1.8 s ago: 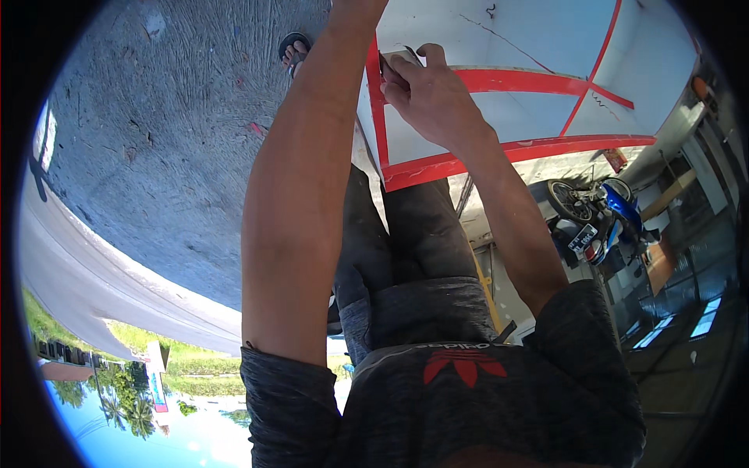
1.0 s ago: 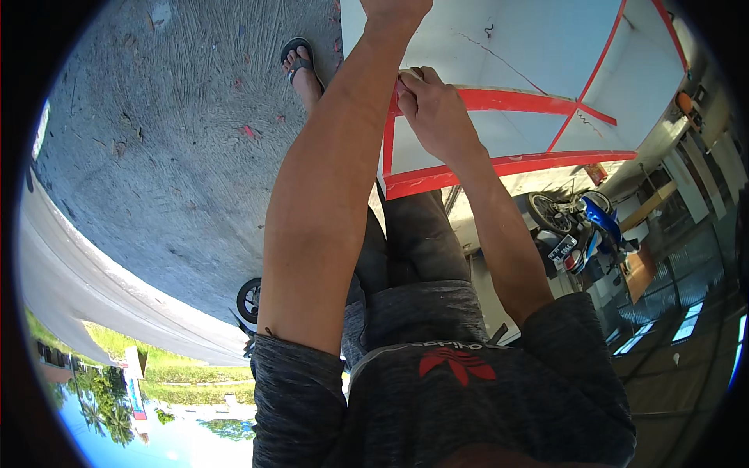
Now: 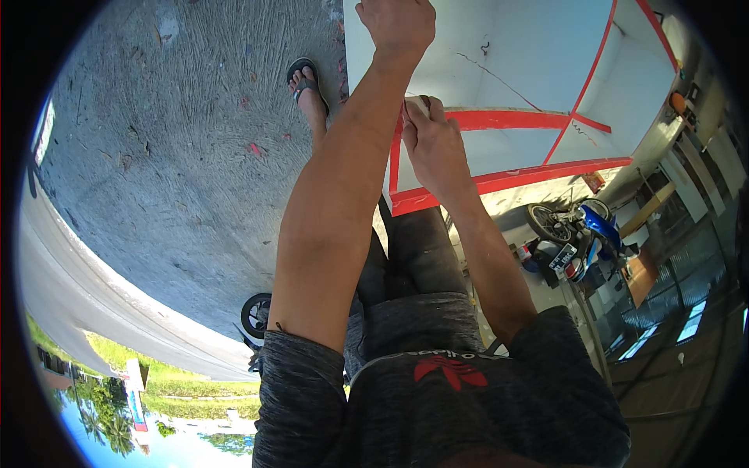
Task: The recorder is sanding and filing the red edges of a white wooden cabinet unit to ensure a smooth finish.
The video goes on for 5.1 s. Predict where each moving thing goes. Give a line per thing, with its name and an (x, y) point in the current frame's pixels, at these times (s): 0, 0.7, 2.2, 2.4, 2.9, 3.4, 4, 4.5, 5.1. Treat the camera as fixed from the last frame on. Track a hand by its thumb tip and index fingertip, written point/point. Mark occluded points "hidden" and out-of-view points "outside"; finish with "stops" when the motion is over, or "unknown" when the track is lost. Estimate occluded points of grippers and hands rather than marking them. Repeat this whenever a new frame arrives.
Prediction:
sandpaper-wrapped sanding block: (417, 106) (419, 107) (455, 98) (506, 94) (439, 104) (427, 113) (516, 93) (429, 98) (479, 99)
left hand: outside outside outside outside outside outside (374, 75)/(355, 73) (370, 84)/(354, 82) (375, 115)/(359, 109)
right hand: (411, 118)/(412, 107) (414, 119)/(418, 108) (466, 108)/(454, 89) (497, 99)/(488, 84) (455, 109)/(441, 93) (436, 117)/(426, 100) (511, 95)/(502, 88) (448, 100)/(434, 86) (465, 105)/(450, 92)

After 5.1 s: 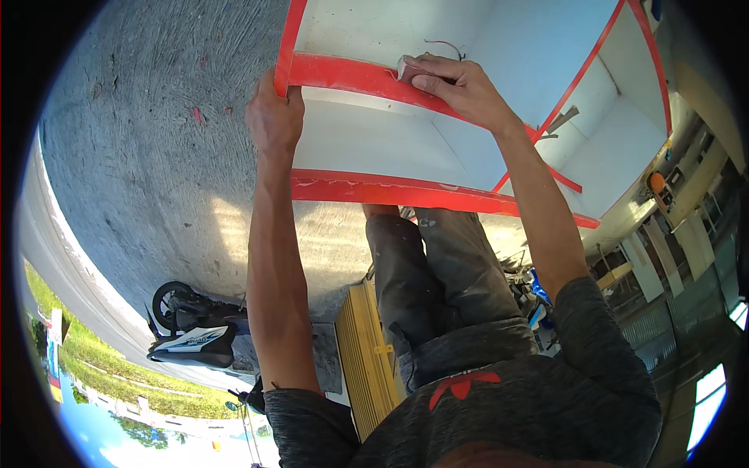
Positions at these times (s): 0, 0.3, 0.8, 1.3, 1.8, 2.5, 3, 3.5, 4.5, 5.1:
sandpaper-wrapped sanding block: (418, 71) (395, 60) (410, 68) (325, 42) (324, 40) (325, 40) (374, 59) (372, 57) (526, 114) (527, 114)
left hand: (296, 79)/(282, 70) (300, 79)/(288, 68) (299, 80)/(288, 70) (301, 77)/(290, 68) (304, 73)/(291, 64) (307, 74)/(292, 64) (296, 80)/(283, 72) (291, 78)/(278, 77) (275, 79)/(261, 78) (287, 71)/(270, 66)
right hand: (395, 72)/(384, 59) (377, 62)/(368, 49) (408, 74)/(396, 63) (334, 56)/(326, 45) (322, 46)/(320, 38) (325, 48)/(322, 39) (360, 64)/(353, 52) (380, 67)/(372, 59) (537, 108)/(534, 105) (531, 115)/(526, 115)

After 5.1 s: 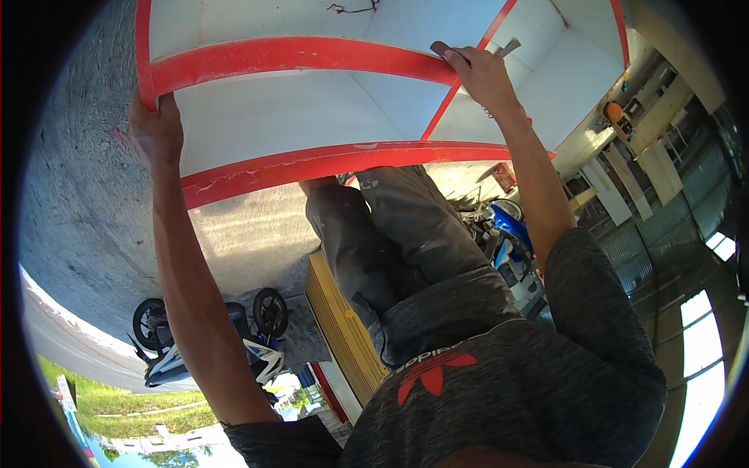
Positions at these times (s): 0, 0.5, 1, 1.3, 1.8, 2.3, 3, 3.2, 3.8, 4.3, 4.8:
sandpaper-wrapped sanding block: (446, 51) (441, 49) (446, 49) (461, 22) (436, 53) (437, 54) (399, 48) (438, 53) (393, 43) (371, 46) (381, 46)
left hand: (168, 80)/(153, 80) (169, 81)/(156, 85) (174, 79)/(162, 81) (171, 84)/(160, 88) (173, 83)/(162, 88) (173, 87)/(161, 90) (173, 86)/(161, 88) (173, 86)/(162, 88) (175, 87)/(165, 86) (170, 86)/(160, 91) (168, 90)/(158, 97)
right hand: (450, 52)/(445, 53) (445, 55)/(442, 56) (442, 51)/(436, 50) (466, 21)/(461, 23) (445, 51)/(442, 56) (445, 54)/(443, 58) (413, 53)/(409, 48) (444, 54)/(440, 50) (381, 49)/(388, 45) (377, 55)/(367, 32) (368, 56)/(356, 36)

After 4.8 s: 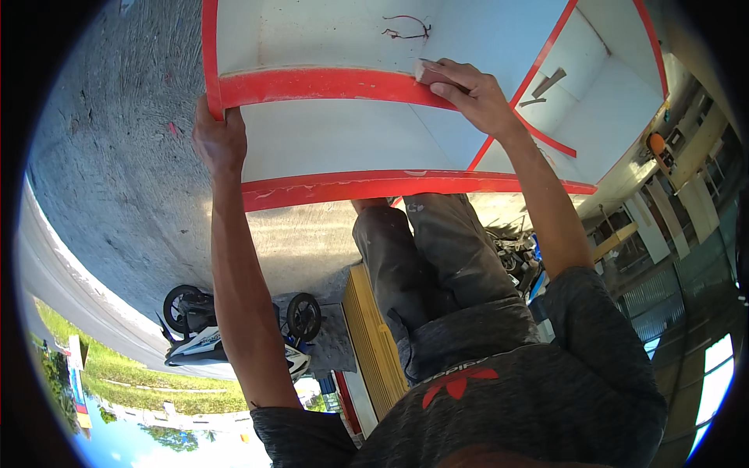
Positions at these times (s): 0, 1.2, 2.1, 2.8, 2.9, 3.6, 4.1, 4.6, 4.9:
sandpaper-wrapped sanding block: (437, 76) (461, 78) (481, 82) (554, 79) (543, 79) (489, 88) (535, 66) (496, 89) (495, 87)
left hand: (233, 95)/(222, 100) (229, 94)/(219, 96) (223, 96)/(210, 95) stops
right hand: (424, 85)/(413, 65) (453, 83)/(447, 78) (486, 83)/(481, 87) (555, 77)/(544, 74) (551, 81)/(544, 75) (493, 89)/(487, 94) (533, 69)/(529, 63) (495, 89)/(494, 98) (499, 89)/(493, 92)

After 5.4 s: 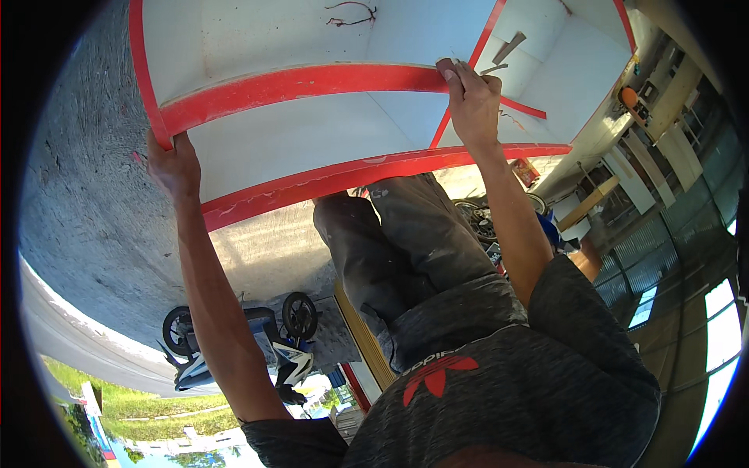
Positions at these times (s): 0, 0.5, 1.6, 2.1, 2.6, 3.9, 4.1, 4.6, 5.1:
sandpaper-wrapped sanding block: (449, 69) (444, 70) (478, 135) (473, 118) (439, 112) (313, 215) (300, 210) (310, 210) (337, 200)
left hand: (178, 120)/(166, 122) (179, 123)/(165, 121) (430, 111)/(437, 83) (377, 87)/(383, 60) (200, 119)/(193, 84) (252, 55)/(260, 10) (238, 36)/outside (265, 55)/(280, 25) (342, 124)/(358, 100)
right hand: (449, 64)/(448, 66) (443, 68)/(441, 69) (495, 138)/(488, 125) (488, 119)/(480, 108) (451, 115)/(442, 101) (310, 210)/(302, 205) (299, 204)/(290, 199) (302, 202)/(292, 198) (319, 187)/(321, 188)

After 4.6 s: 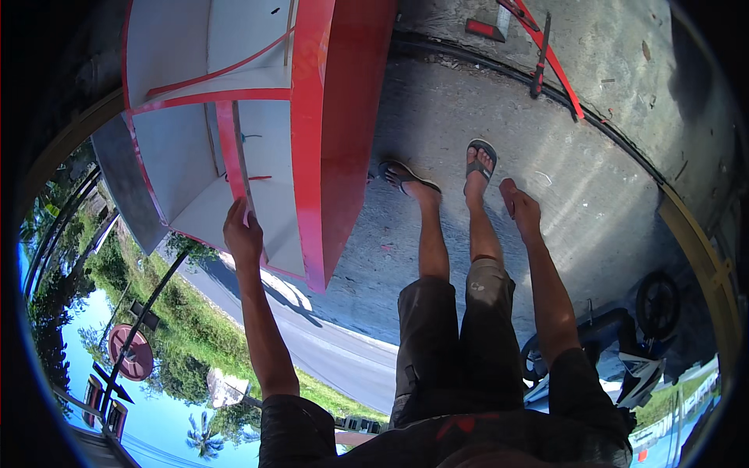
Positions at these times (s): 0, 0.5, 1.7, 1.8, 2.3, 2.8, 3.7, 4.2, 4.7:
sandpaper-wrapped sanding block: (509, 195) (549, 153) (552, 132) (552, 132) (552, 132) (552, 132) hidden hidden hidden
thin red edge-banding strips: (552, 58) (552, 58) (545, 58) (541, 58) (586, 124) (647, 154) (296, 207) (315, 172) (293, 200)
left hand: (250, 210)/(242, 197) (317, 161)/(286, 154) (309, 176)/(279, 165) (310, 176)/(280, 165) (332, 163)/(301, 148) (354, 151)/(320, 135) (349, 224)/(333, 222) (308, 201)/(324, 190) (298, 250)/(295, 233)
right hand: (511, 188)/(508, 191) (529, 154)/(538, 150) (544, 93)/(549, 91) (547, 98)/(546, 100) (598, 163)/(595, 164) (661, 180)/(662, 184) (314, 122)/(311, 125) (319, 95)/(332, 92) (303, 86)/(298, 94)

